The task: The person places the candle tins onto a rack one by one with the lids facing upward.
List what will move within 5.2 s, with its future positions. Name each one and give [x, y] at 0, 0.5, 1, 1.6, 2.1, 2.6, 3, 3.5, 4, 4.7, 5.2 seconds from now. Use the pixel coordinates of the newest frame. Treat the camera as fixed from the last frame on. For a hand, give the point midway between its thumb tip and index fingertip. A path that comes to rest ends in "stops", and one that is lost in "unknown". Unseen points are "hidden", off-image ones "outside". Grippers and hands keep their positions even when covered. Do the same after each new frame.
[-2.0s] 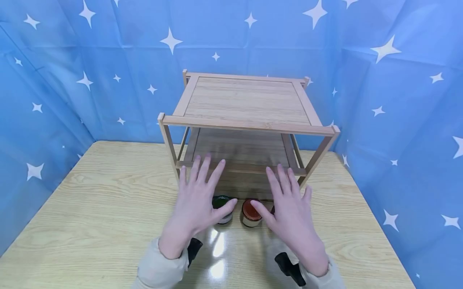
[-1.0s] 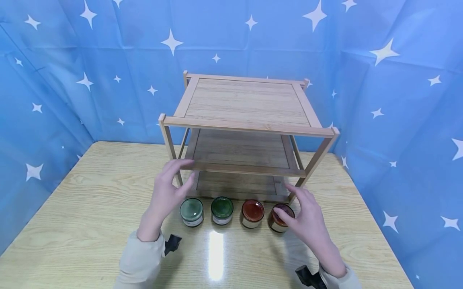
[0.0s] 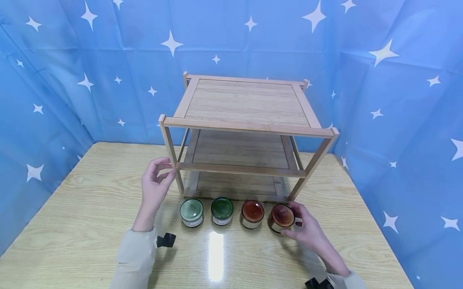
amber candle jar with black lid: [281, 218] [281, 218] [281, 218] [281, 218] [282, 217] [285, 215] [287, 212] [287, 211] [285, 208] [278, 204] [270, 200]
right hand: [291, 217] [289, 219] [287, 220] [286, 220] [286, 219] [289, 216] [290, 214] [290, 212] [287, 209] [280, 206] [273, 200]

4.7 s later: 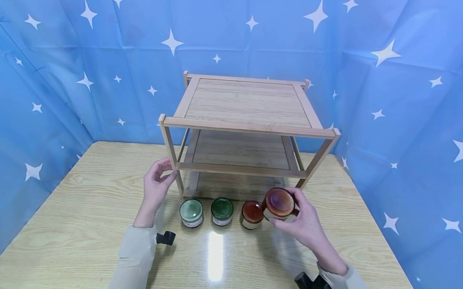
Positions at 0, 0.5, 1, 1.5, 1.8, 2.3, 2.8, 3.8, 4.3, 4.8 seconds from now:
amber candle jar with black lid: [279, 206] [271, 201] [264, 198] [256, 195] [252, 193] [245, 190] [243, 185] [231, 178] [225, 174] [218, 168]
right hand: [280, 207] [273, 201] [267, 197] [260, 195] [256, 194] [249, 190] [247, 186] [235, 179] [228, 176] [221, 170]

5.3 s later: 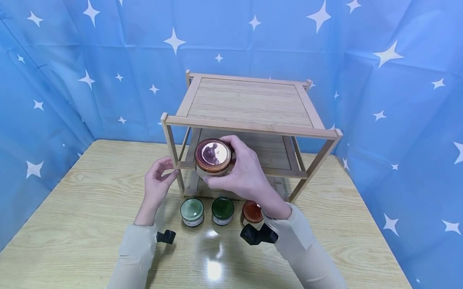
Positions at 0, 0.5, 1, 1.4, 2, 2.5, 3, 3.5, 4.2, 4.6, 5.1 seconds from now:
amber candle jar with black lid: [214, 160] [209, 149] [204, 140] [205, 129] [206, 113] [206, 102] [207, 94] [205, 88] [211, 84] [213, 78] [213, 84]
right hand: [216, 161] [211, 152] [206, 142] [207, 131] [209, 115] [209, 104] [209, 92] [208, 86] [216, 83] [216, 79] [219, 79]

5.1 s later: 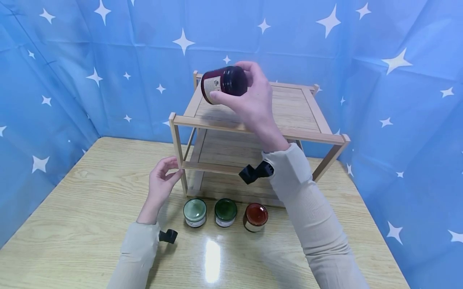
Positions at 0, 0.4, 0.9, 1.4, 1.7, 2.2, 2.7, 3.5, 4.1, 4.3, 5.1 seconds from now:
amber candle jar with black lid: [224, 85] [220, 90] [217, 96] stops
right hand: [229, 81] [225, 84] [219, 85] [216, 88] [219, 89] [229, 93] [237, 102] [245, 122] [248, 142] [250, 147] [252, 167]

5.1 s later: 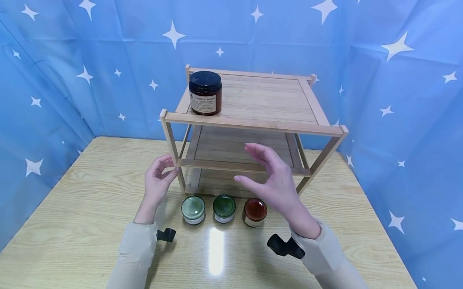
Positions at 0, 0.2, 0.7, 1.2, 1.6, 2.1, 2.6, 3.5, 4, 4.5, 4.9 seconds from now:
right hand: [247, 164] [250, 168] [257, 180] [258, 189] [260, 196] [262, 202] [264, 205] [262, 214] stops

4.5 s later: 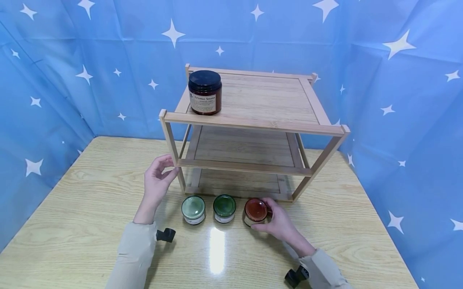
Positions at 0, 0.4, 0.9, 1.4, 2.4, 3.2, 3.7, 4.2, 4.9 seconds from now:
amber candle jar with black lid: [255, 212] [255, 212] [257, 212] [258, 212] [262, 208] [266, 195] [271, 184] [270, 173] [269, 151]
right hand: [260, 215] [261, 215] [263, 215] [263, 215] [266, 210] [271, 197] [274, 187] [274, 176] [272, 154]

